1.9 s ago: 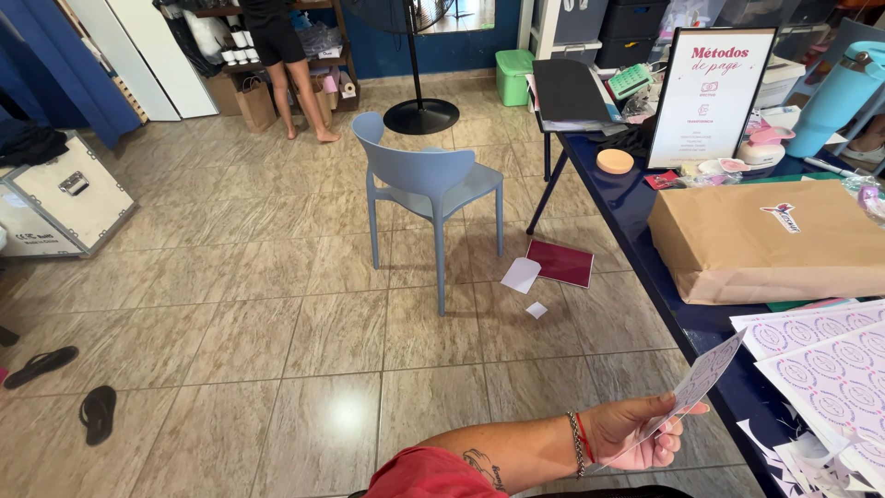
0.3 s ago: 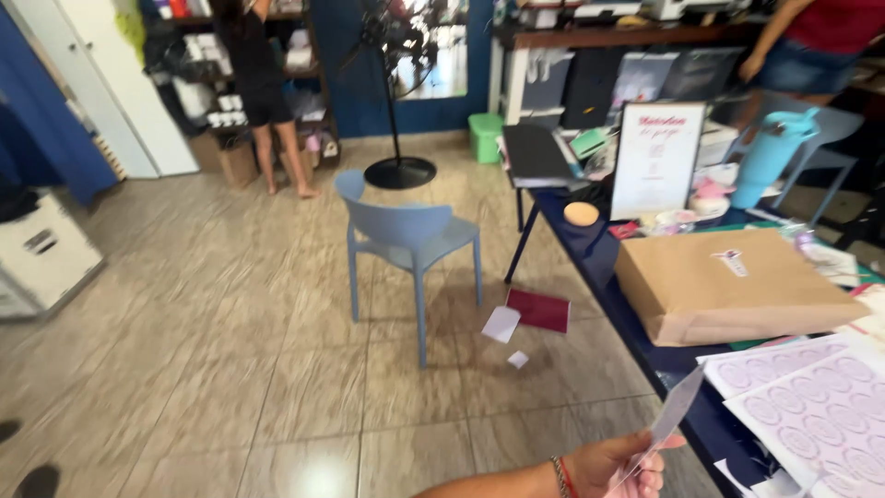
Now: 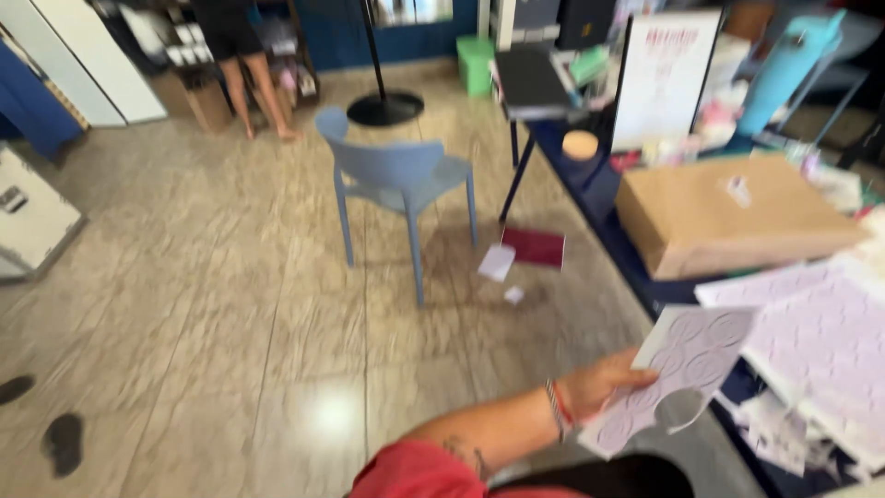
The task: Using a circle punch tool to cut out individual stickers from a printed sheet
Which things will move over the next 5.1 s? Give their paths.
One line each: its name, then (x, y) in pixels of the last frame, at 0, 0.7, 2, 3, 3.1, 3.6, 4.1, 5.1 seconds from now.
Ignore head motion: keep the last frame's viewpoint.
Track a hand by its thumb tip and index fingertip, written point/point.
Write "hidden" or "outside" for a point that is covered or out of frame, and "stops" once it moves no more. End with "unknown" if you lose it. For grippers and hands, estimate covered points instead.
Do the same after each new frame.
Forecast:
printed sticker sheet strip: (680, 371) (717, 473) outside stops
left hand: (655, 379)/(685, 366) (690, 457)/(720, 404) outside outside stops

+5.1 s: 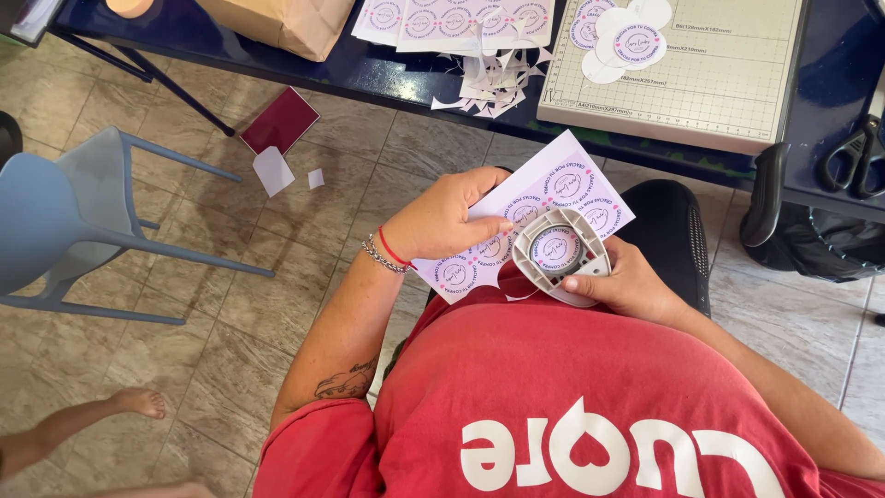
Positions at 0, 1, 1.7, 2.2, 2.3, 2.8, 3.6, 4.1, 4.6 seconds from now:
printed sticker sheet strip: (524, 219) (542, 188) outside outside outside outside (439, 70) (431, 71) (442, 80)
pink and white circle punch: (560, 255) (574, 228) outside outside outside outside outside outside outside
left hand: (508, 222)/(520, 192) (517, 190)/(531, 156) outside outside outside outside (414, 64)/(411, 59) (404, 73)/(399, 72) (420, 86)/(408, 80)
right hand: (556, 282)/(568, 256) (563, 255)/(575, 214) outside outside outside outside (659, 21)/outside (657, 14)/outside (682, 14)/outside

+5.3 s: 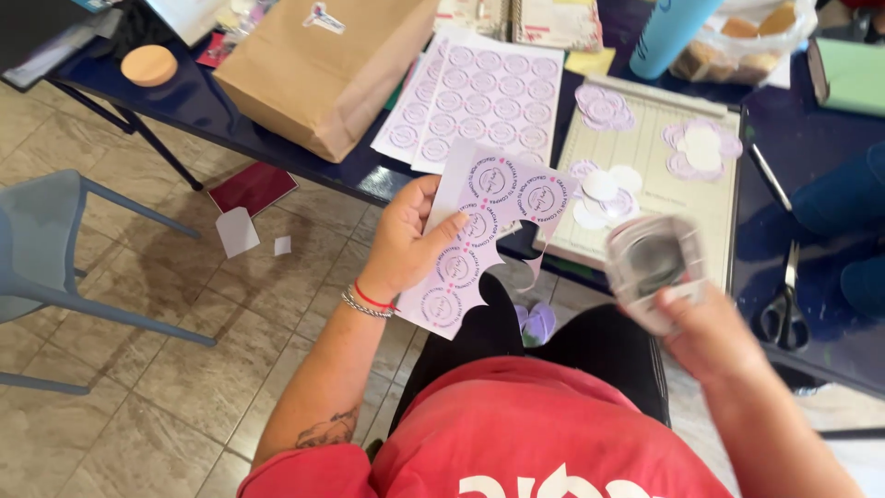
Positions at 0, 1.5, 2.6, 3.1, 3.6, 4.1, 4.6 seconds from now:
printed sticker sheet strip: (478, 232) (526, 349) stops
pink and white circle punch: (655, 268) (599, 360) stops
left hand: (464, 219)/(458, 188) (541, 331)/(567, 281) stops
right hand: (665, 297)/(644, 268) (598, 385)/(603, 356) (596, 386)/(603, 357) stops

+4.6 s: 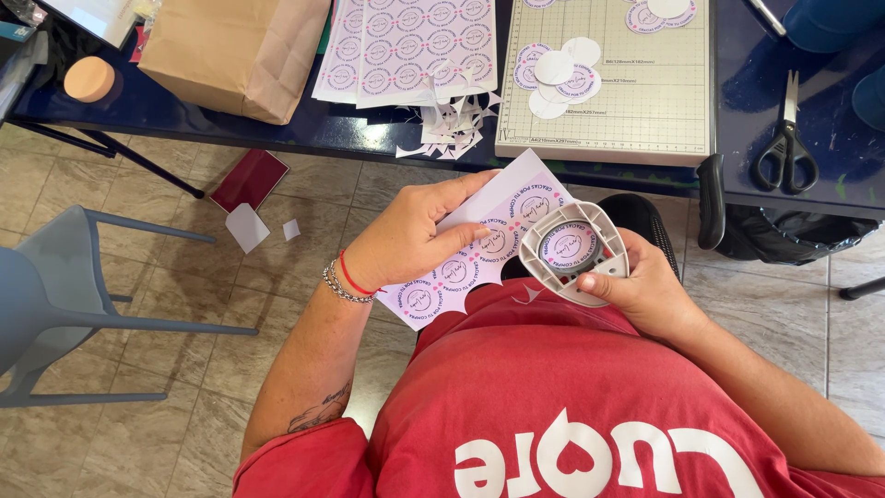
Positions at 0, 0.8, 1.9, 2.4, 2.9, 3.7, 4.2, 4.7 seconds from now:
printed sticker sheet strip: (476, 249) (475, 249) (491, 219) (467, 66) outside outside outside outside
pink and white circle punch: (573, 252) (571, 253) (584, 230) (587, 82) outside outside outside outside
left hand: (486, 228)/(501, 170) (487, 229)/(502, 171) (485, 221)/(479, 152) (590, 141)/(573, 99) (612, 23)/outside (553, 19)/outside (558, 20)/outside outside
right hand: (570, 279)/(581, 248) (572, 279)/(581, 248) (575, 259)/(590, 227) (568, 107)/(585, 93) outside outside outside outside

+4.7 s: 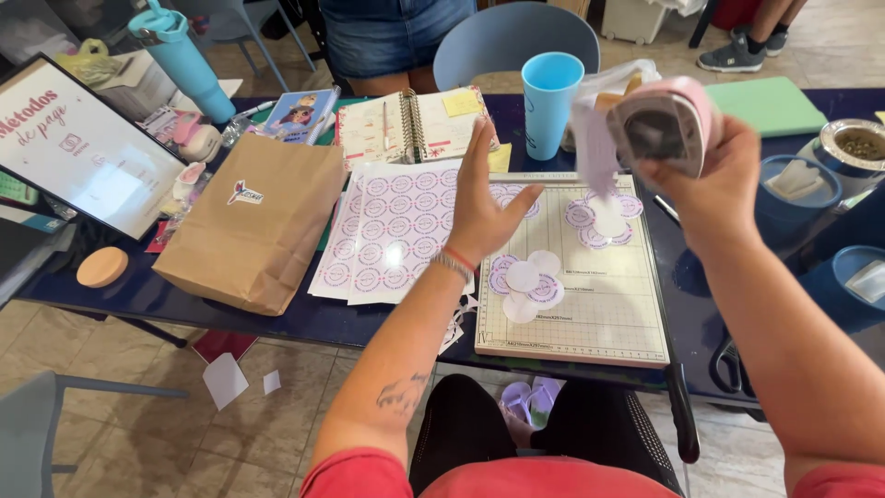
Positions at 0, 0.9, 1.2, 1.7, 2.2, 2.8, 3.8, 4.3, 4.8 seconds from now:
printed sticker sheet strip: (595, 145) (484, 177) (454, 320) (461, 376) (497, 383) (512, 401) (534, 470) (500, 446) (437, 413)
pink and white circle punch: (661, 129) (676, 290) (645, 292) (631, 299) stops
black-handled scissors: (730, 360) (730, 360) (730, 360) (730, 360) (743, 332) (773, 370) (579, 413) (541, 401) (480, 391)
left hand: (542, 190)/(495, 127) (442, 184)/(434, 171) (435, 277)/(440, 253) (451, 328)/(449, 298) (493, 366)/(485, 320) (503, 397)/(492, 346) (522, 457)/(512, 395) (490, 441)/(480, 385) (429, 414)/(416, 372)
right hand: (638, 166)/(698, 129) (668, 313)/(719, 266) (681, 310)/(666, 275) (666, 344)/(671, 303) (758, 372)/(761, 361) (817, 422)/(818, 407) (559, 462)/(553, 429) (535, 449)/(519, 413) (463, 410)/(461, 384)

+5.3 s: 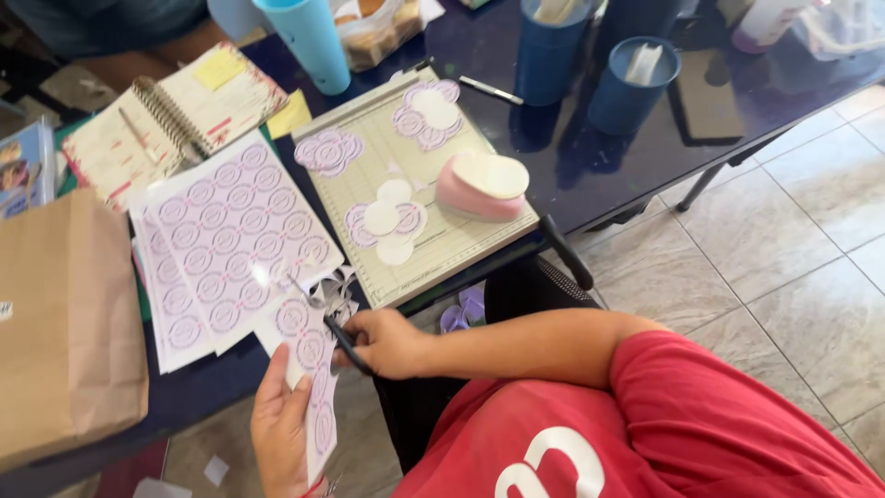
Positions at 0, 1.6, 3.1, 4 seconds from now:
printed sticker sheet strip: (307, 373) (274, 372) (311, 364) (295, 355)
black-handled scissors: (332, 324) (338, 321) (374, 362) (359, 347)
left hand: (308, 382)/(284, 347) (281, 395)/(255, 369) (323, 380)/(282, 358) (309, 368)/(265, 343)
right hand: (333, 363)/(344, 351) (350, 367)/(352, 348) (382, 396)/(383, 381) (369, 370)/(353, 346)

